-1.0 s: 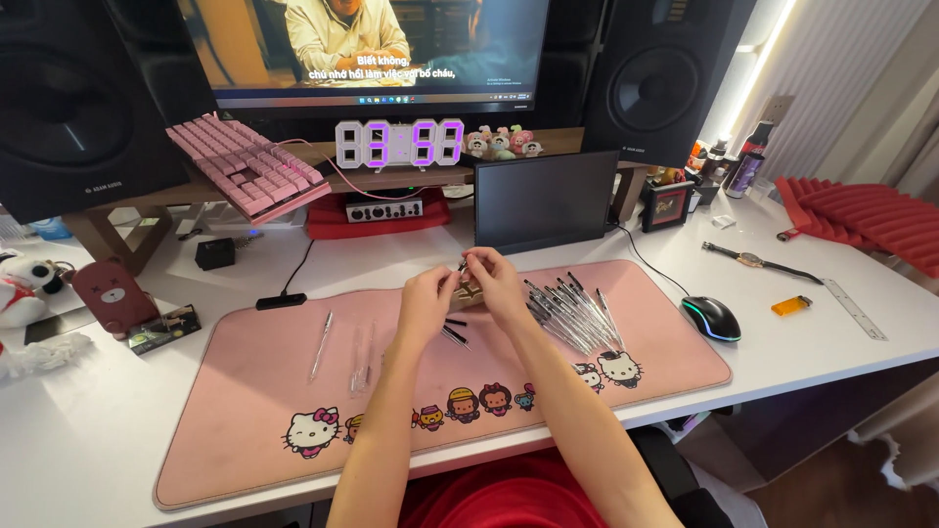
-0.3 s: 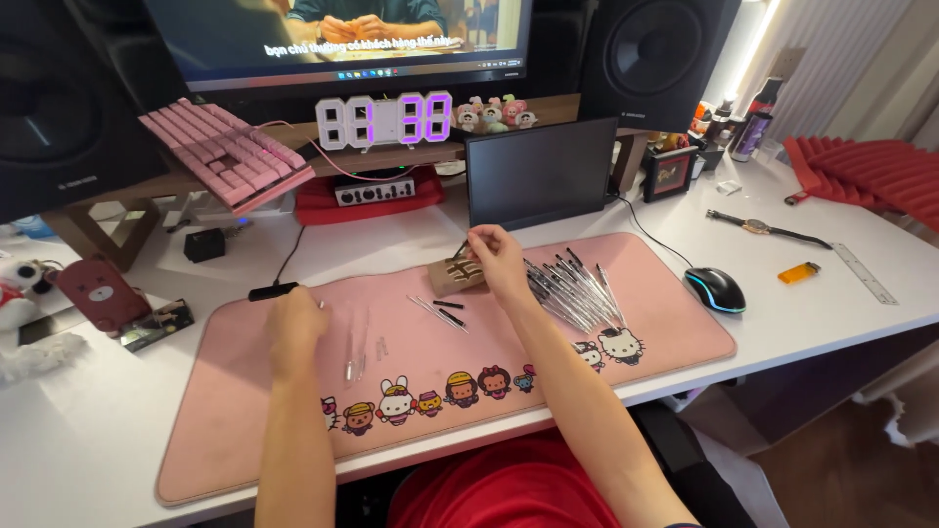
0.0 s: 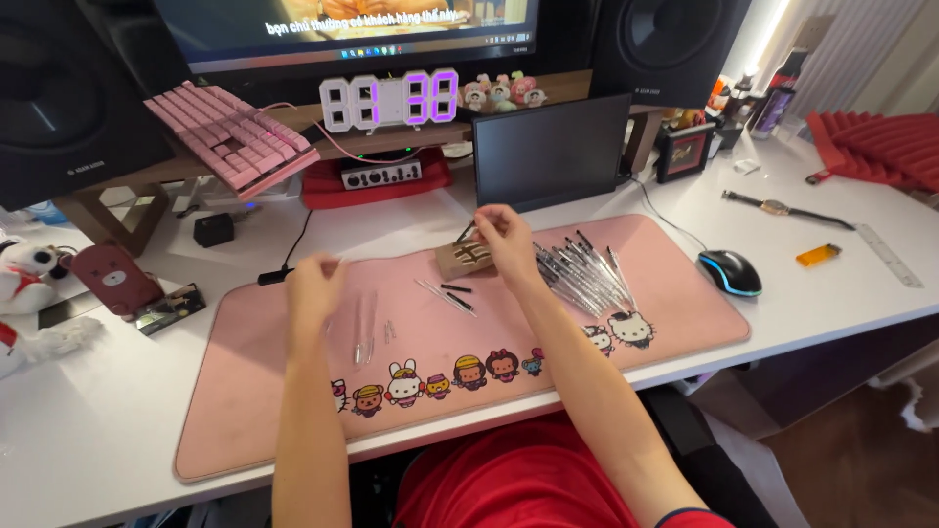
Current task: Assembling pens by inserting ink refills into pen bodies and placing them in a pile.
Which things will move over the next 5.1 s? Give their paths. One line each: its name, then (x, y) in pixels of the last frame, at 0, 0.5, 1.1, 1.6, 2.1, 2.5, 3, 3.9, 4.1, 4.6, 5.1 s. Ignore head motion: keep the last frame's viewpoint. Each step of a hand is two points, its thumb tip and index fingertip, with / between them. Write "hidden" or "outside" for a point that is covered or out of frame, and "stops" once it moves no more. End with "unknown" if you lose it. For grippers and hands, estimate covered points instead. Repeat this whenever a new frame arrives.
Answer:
clear pen body: (332, 301) (421, 278) (426, 282) (430, 284) (428, 284) (430, 280) (442, 254) (440, 254) (440, 253) (439, 253) (449, 233)
black pen cap: (465, 232) (467, 222) (464, 228) (456, 236) (444, 245) (439, 242) (457, 216) (456, 218) (455, 219) (459, 220) (481, 215)
left hand: (346, 265)/(339, 266) (439, 240)/(441, 237) (446, 247)/(451, 245) (447, 248)/(451, 246) (442, 244)/(447, 242) (438, 240)/(445, 239) (447, 254)/(451, 252) (447, 255)/(448, 251) (447, 254)/(449, 251) (435, 242)/(446, 248) (435, 235)/(436, 234)
right hand: (478, 216)/(476, 212) (478, 202)/(476, 200) (475, 207)/(474, 210) (463, 217)/(466, 218) (445, 231)/(449, 234) (436, 237)/(433, 223) (453, 223)/(457, 200) (450, 235)/(458, 202) (446, 235)/(456, 205) (451, 230)/(462, 202) (463, 216)/(474, 206)

